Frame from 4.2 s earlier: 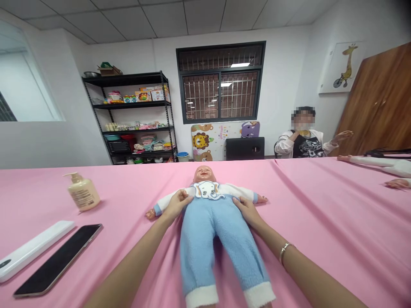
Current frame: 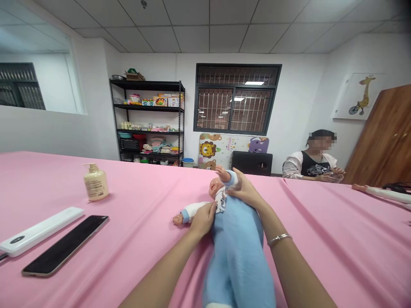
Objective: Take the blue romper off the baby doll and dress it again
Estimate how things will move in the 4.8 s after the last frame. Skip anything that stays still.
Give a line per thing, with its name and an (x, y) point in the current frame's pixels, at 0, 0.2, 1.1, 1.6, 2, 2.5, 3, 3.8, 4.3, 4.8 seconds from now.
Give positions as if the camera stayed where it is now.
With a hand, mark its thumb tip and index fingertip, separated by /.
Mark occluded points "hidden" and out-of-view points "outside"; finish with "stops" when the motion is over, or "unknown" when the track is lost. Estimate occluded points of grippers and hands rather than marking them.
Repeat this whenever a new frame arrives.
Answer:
baby doll in white top: (227, 205) (230, 208) (204, 201) (206, 202) (209, 201) (209, 200) (210, 202) (211, 236) (219, 245) (221, 241)
blue romper with elephant bib: (238, 244) (239, 238) (202, 229) (206, 230) (211, 228) (211, 224) (211, 226) (213, 257) (224, 254) (227, 252)
left hand: (214, 206)/(220, 204) (209, 214)/(217, 203) (185, 204)/(187, 205) (188, 207)/(192, 203) (186, 203)/(188, 202) (188, 203)/(189, 204) (190, 201)/(190, 205) (188, 203)/(185, 213) (201, 243)/(208, 233) (209, 220)/(211, 222)
right hand: (227, 189)/(233, 168) (239, 191)/(243, 181) (246, 203)/(259, 201) (227, 207)/(227, 213) (233, 208)/(237, 214) (196, 286)/(201, 273) (184, 284)/(188, 284) (232, 214)/(240, 233) (221, 225)/(224, 227) (224, 226)/(224, 213)

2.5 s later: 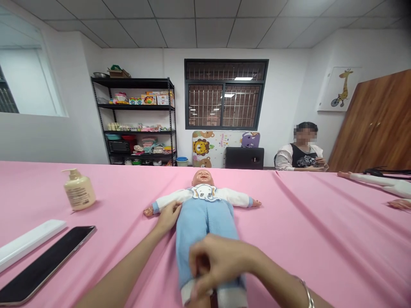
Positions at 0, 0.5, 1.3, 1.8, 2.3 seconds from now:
baby doll in white top: (204, 200) (204, 202) (207, 238) (217, 246) (218, 242)
blue romper with elephant bib: (207, 225) (207, 228) (210, 260) (222, 255) (225, 253)
left hand: (182, 205)/(184, 206) (184, 203)/(185, 207) (182, 205)/(179, 216) (197, 247)/(204, 235) (205, 222)/(206, 224)
right hand: (192, 297)/(198, 281) (180, 295)/(185, 295) (228, 213)/(237, 232) (217, 225)/(220, 227) (220, 227)/(219, 213)

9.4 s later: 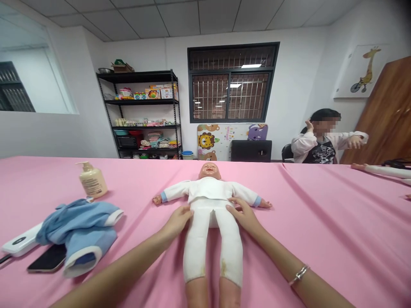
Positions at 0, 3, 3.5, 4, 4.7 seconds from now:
baby doll in white top: (211, 204) (208, 201) (208, 201) (208, 201) (207, 191)
blue romper with elephant bib: (80, 229) hidden outside (215, 271) (213, 241)

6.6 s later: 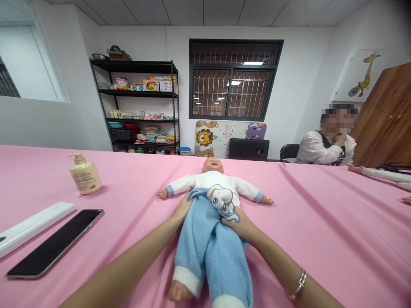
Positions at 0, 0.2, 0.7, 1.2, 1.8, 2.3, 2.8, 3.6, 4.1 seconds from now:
blue romper with elephant bib: (213, 240) (214, 240) (216, 233) (216, 244) (216, 239) (217, 248) (220, 243) (214, 231) (226, 229)
left hand: (200, 195)/(202, 189) (206, 202)/(205, 189) (200, 194)/(200, 194) (221, 226)/(216, 192) (208, 216)/(213, 202) (219, 224)/(224, 225) (239, 261)/(244, 264) (227, 183)/(227, 184) (232, 208)/(233, 197)
right hand: (223, 218)/(213, 204) (223, 216)/(215, 203) (235, 197)/(232, 200) (227, 213)/(223, 221) (231, 208)/(235, 200) unknown

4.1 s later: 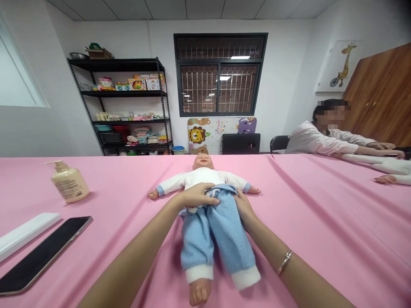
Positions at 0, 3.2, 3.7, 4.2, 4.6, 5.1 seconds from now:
baby doll in white top: (206, 187) (207, 197) (204, 199) (206, 196) (208, 190) (207, 198)
blue romper with elephant bib: (215, 224) (214, 231) (211, 234) (212, 232) (214, 226) (211, 232)
left hand: (219, 203)/(221, 193) (179, 189)/(176, 185) (188, 200)/(185, 203) (183, 220)/(186, 216) (187, 210)/(193, 205) (178, 202)/(184, 204)
right hand: (227, 192)/(225, 187) (233, 193)/(235, 194) (210, 209)/(209, 210) (230, 200)/(229, 205) (227, 212)/(223, 201) (236, 195)/(232, 188)

